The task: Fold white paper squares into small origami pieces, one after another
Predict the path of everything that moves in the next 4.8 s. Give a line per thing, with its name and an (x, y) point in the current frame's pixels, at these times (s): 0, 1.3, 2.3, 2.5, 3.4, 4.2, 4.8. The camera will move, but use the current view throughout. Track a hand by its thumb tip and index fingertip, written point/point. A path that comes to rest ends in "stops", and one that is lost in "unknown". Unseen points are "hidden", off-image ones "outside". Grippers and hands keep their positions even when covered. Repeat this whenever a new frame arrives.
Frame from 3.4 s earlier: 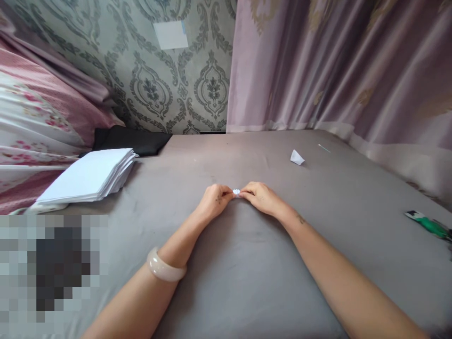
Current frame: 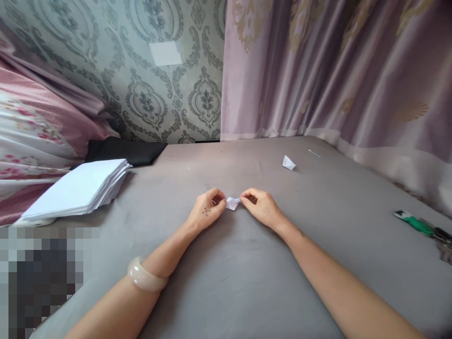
small white origami boat: (232, 202) (226, 201) (225, 208) (223, 205) (227, 199) (232, 202) (232, 203)
right hand: (242, 198)/(239, 200) (241, 214)/(230, 205) (235, 221)/(227, 198) (234, 217)/(224, 200) (239, 202)/(240, 199) (242, 200)/(236, 207) (240, 202)/(235, 209)

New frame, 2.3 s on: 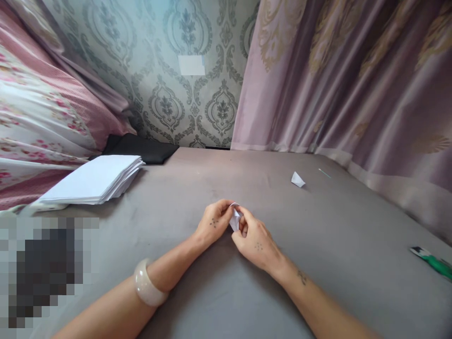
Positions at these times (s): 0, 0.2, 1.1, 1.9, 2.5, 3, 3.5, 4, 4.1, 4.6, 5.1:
small white origami boat: (234, 218) (233, 214) (237, 209) (239, 213) (238, 214) (231, 211) (223, 212) (257, 191) (272, 186) (280, 182) (286, 180)
left hand: (236, 206)/(238, 208) (233, 203)/(236, 205) (235, 204)/(234, 204) (234, 209)/(239, 211) (233, 211)/(239, 211) (231, 197)/(236, 202) (223, 192)/(228, 197) (215, 191)/(221, 194) (218, 194)/(223, 195) (221, 198)/(224, 197) (220, 197)/(224, 197)
right hand: (240, 232)/(234, 208) (240, 229)/(231, 209) (247, 214)/(247, 211) (249, 212)/(242, 218) (247, 214)/(241, 220) (240, 214)/(236, 220) (232, 228)/(226, 229) (260, 203)/(254, 204) (275, 196)/(269, 197) unknown

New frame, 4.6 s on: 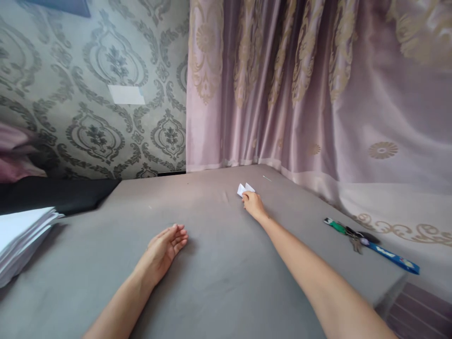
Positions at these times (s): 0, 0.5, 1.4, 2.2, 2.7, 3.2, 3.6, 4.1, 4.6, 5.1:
left hand: (179, 230)/(182, 228) (178, 228)/(182, 228) (191, 233)/(190, 238) unknown

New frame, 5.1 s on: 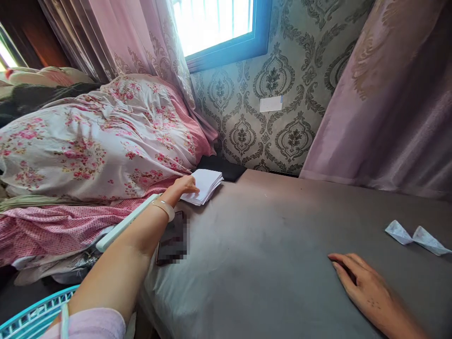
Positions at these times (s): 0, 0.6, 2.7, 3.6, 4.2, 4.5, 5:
white paper sheet: (203, 183) (204, 183) (303, 243) (308, 246) (308, 238) (307, 241) (308, 248)
right hand: (334, 264)/(328, 260) (334, 264)/(329, 261) (359, 288)/(319, 256) (340, 281)/(331, 274) (338, 262)/(343, 279) (337, 263)/(344, 280) (340, 272)/(348, 287)

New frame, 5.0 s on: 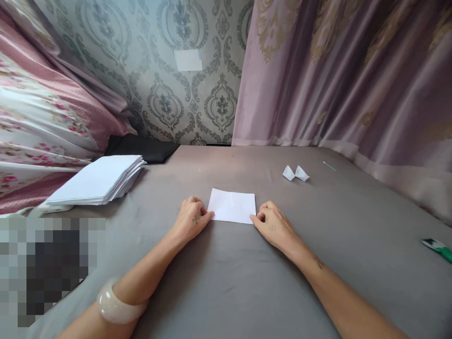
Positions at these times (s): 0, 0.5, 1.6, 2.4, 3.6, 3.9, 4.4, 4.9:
white paper sheet: (232, 206) (233, 205) (240, 198) (240, 213) (241, 210) (239, 208) stops
left hand: (211, 211)/(207, 214) (220, 217)/(233, 212) (224, 205)/(231, 201) (210, 213)/(218, 200) (226, 218)/(224, 221) (224, 213)/(222, 221) stops
right hand: (254, 215)/(259, 223) (250, 222)/(232, 220) (256, 211)/(255, 194) (255, 212)/(253, 208) (254, 217)/(253, 222) (252, 212)/(258, 223) stops

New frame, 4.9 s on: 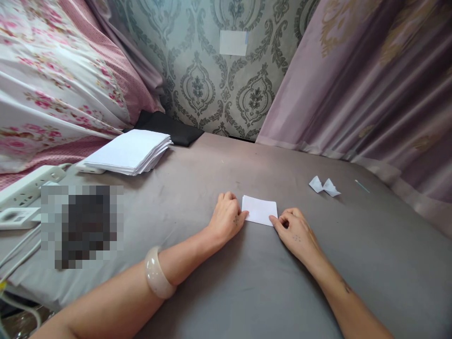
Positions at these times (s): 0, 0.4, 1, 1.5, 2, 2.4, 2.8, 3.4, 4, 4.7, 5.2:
white paper sheet: (259, 211) (259, 211) (260, 212) (266, 210) (256, 209) (253, 204) (253, 204) (255, 205) (256, 206) (256, 201) (257, 203)
left hand: (247, 212)/(241, 218) (249, 213)/(254, 214) (246, 219)/(245, 201) (245, 213)/(245, 214) (250, 220)/(249, 223) (246, 218)/(244, 221) (245, 215)/(244, 219) (246, 213)/(240, 218) (244, 213)/(242, 191) (237, 217)/(242, 200) (233, 205)/(245, 205)
right hand: (273, 217)/(280, 228) (272, 220)/(259, 210) (289, 232)/(269, 225) (287, 222)/(286, 212) (277, 229)/(264, 223) (272, 222)/(268, 227) (271, 216)/(273, 227) (269, 216)/(276, 226) (277, 223)/(283, 226) (266, 225)/(261, 224) (264, 221)/(257, 212)

